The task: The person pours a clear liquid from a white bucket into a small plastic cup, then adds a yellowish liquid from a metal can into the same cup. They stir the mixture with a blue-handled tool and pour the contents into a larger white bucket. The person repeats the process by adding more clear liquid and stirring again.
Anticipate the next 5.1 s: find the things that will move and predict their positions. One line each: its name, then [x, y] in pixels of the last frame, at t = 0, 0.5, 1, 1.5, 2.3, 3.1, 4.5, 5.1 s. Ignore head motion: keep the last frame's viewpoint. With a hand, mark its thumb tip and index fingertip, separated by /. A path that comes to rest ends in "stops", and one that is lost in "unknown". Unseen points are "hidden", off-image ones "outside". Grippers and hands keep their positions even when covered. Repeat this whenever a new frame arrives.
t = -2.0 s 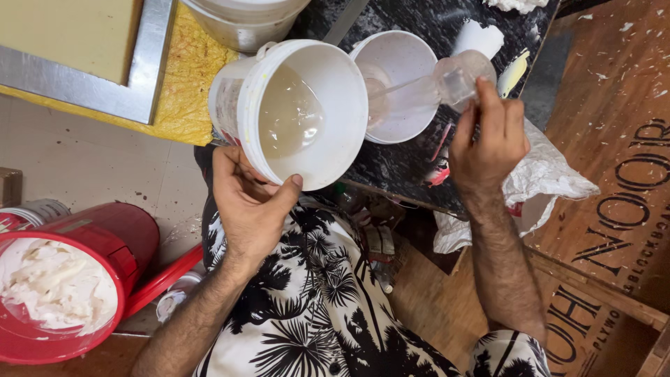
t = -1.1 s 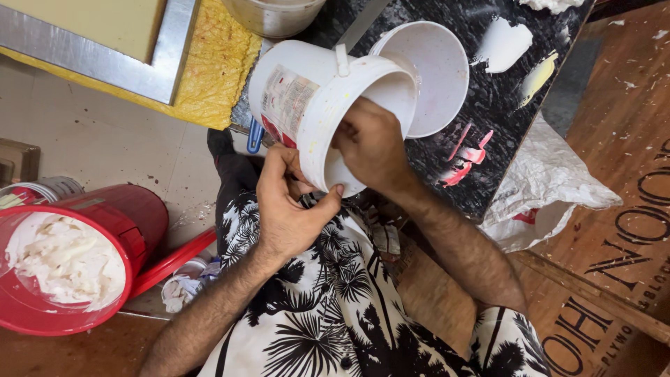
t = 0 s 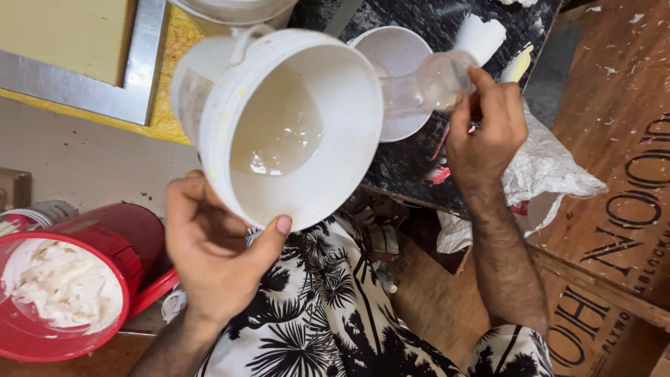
white bucket with red label: [281, 126] [306, 42] [355, 15] [375, 0] [382, 6] [369, 23] [395, 33] [396, 35]
small clear plastic cup: [447, 81] [426, 87] [398, 104] [405, 84] [403, 82] [441, 65] [408, 89] [407, 89]
left hand: [279, 219]/[229, 193] [290, 144]/[231, 104] [340, 98]/[284, 51] [366, 72]/[316, 32] [372, 67]/[320, 25] [350, 59]/[301, 9] [375, 76]/[345, 43] [379, 76]/[340, 38]
right hand: [468, 91]/[474, 75] [448, 94]/[457, 78] [434, 108]/[431, 86] [435, 91]/[433, 71] [433, 90]/[430, 71] [453, 81]/[460, 67] [438, 96]/[434, 77] [437, 96]/[433, 75]

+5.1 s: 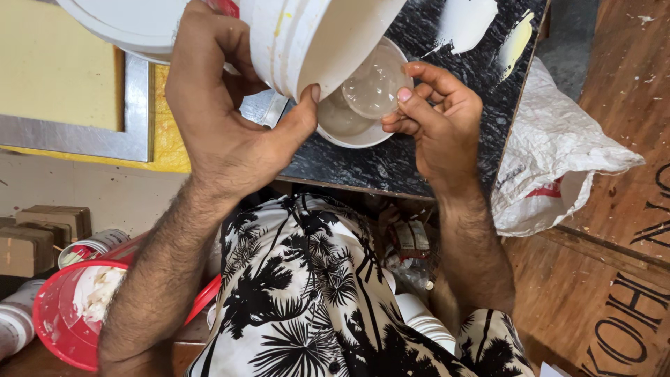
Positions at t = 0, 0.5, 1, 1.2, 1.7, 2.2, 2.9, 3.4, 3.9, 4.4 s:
white bucket with red label: [316, 40] [307, 41] [323, 42] [331, 40] [335, 40] [312, 39] [272, 176] [289, 179] [291, 185] [291, 178]
small clear plastic cup: [376, 86] [424, 53] [372, 98] [371, 93] [377, 89] [377, 90] [433, 66] [487, 73] [486, 74] [363, 166]
left hand: [312, 85]/[254, 55] [298, 75]/[234, 33] [312, 86]/[257, 54] [317, 91]/[270, 58] [319, 92]/[276, 62] [297, 72]/[234, 40] [227, 236]/[200, 194] [250, 217]/[234, 195] [253, 213]/[241, 197] [258, 206]/[247, 183]
right hand: [407, 89]/[403, 67] [431, 72]/[436, 60] [403, 96]/[402, 78] [404, 90]/[399, 73] [408, 92]/[405, 72] [407, 92]/[405, 71] [458, 80]/[468, 59] [506, 85]/[525, 69] [502, 94]/[519, 77] [387, 182]/[409, 180]

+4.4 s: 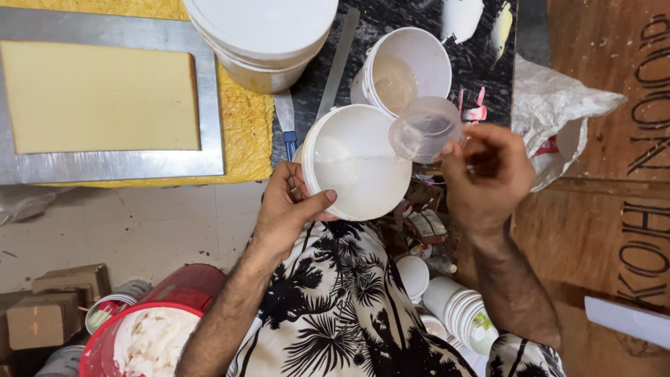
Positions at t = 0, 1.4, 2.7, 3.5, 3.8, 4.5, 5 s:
white bucket with red label: [354, 162] outside hidden hidden hidden hidden hidden
white open plastic tub: [403, 71] [410, 103] hidden [439, 160] stops
blue metal can: hidden hidden outside outside [173, 131] [395, 335] [394, 299]
round metal can lid: hidden hidden hidden outside [222, 132] [444, 329] hidden
left hand: [331, 193]/[314, 176] outside outside outside [206, 163]/[173, 90] [386, 355]/[398, 305] [386, 316]/[391, 267]
right hand: [450, 139]/[473, 130] [454, 101]/[458, 94] outside [344, 46]/[347, 31] [306, 186]/[305, 168] [470, 321]/[461, 321] [494, 283]/[492, 282]

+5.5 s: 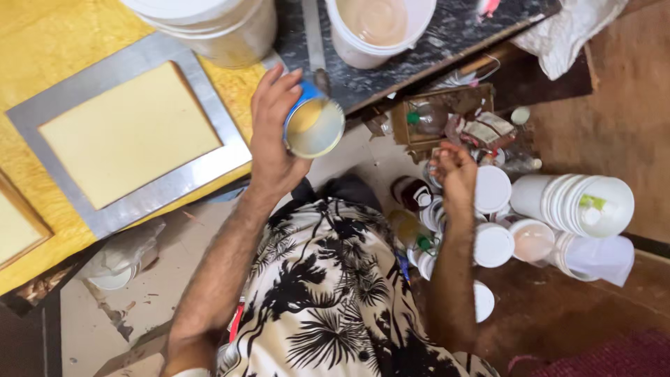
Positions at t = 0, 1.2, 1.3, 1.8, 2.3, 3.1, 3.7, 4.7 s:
small clear plastic cup: hidden [381, 42] [381, 32] outside outside outside outside [388, 18]
blue metal can: [312, 123] [310, 93] [312, 91] [310, 88] [317, 83] [334, 41] [322, 68] [332, 86]
left hand: [321, 127]/[298, 91] [347, 111]/[284, 78] [351, 112]/[287, 78] [347, 109]/[286, 70] [351, 107]/[292, 68] [365, 67]/[304, 31] [357, 84]/[294, 66] [353, 101]/[311, 57]
right hand: [442, 150]/[442, 144] [387, 33]/[366, 27] [389, 17]/[369, 8] outside outside outside outside [397, 5]/outside

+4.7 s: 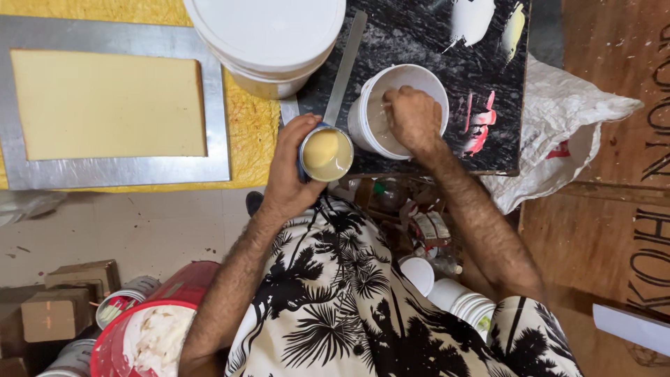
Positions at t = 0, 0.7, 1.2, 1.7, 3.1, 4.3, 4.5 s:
small clear plastic cup: [381, 113] [383, 115] [464, 109] [492, 97] [458, 112] [387, 122] [367, 110]
blue metal can: [325, 154] [326, 149] [386, 130] [397, 128] [382, 94] [358, 98] [329, 122]
left hand: [333, 170]/[314, 121] [342, 172]/[312, 122] [393, 157]/[381, 99] [402, 154]/[393, 98] [364, 102]/[396, 71] [370, 131]/[347, 63] [347, 150]/[320, 89]
right hand: [390, 107]/[389, 98] [401, 119]/[387, 99] [487, 110]/[484, 87] [526, 97]/[527, 76] [474, 123]/[487, 104] [402, 117]/[396, 100] [376, 127]/[363, 116]

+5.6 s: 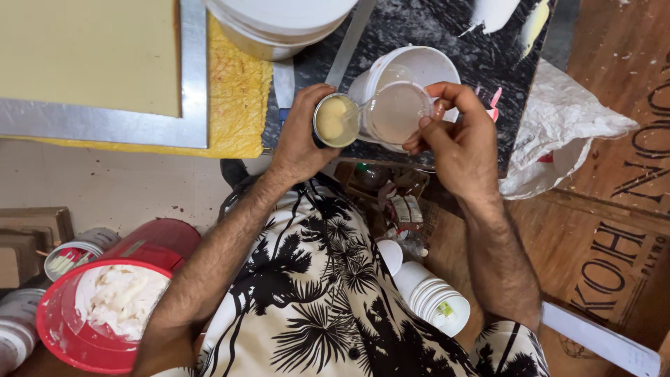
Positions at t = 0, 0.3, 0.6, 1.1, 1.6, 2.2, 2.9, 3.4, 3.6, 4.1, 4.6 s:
small clear plastic cup: [399, 113] [405, 103] [437, 94] [370, 114] [428, 82] [391, 88] stops
blue metal can: [336, 121] [330, 121] [315, 120] [325, 122] [287, 128] [262, 130] [304, 126] [304, 118] [306, 117] [314, 119] [313, 121]
blue-handled spatula: [284, 103] [284, 103] [284, 103] [284, 103] [284, 103] [296, 83] [319, 192] hidden [312, 153] [344, 158] [295, 143]
left hand: [342, 148]/[331, 89] [336, 145]/[324, 91] [323, 142]/[306, 91] [334, 146]/[317, 90] [304, 149]/[278, 93] [278, 149]/[255, 100] [310, 149]/[301, 100] [308, 143]/[303, 94] [309, 141]/[304, 92] [318, 142]/[313, 91] [311, 145]/[310, 93]
right hand: [425, 119]/[427, 93] [449, 105]/[453, 82] [510, 107]/[529, 82] [432, 140]/[430, 131] [441, 94]/[454, 72] [309, 136]/[326, 103] [400, 261]/[406, 226] [373, 160]/[412, 125] [327, 140]/[344, 128] [329, 143]/[330, 130] [333, 133]/[337, 121]

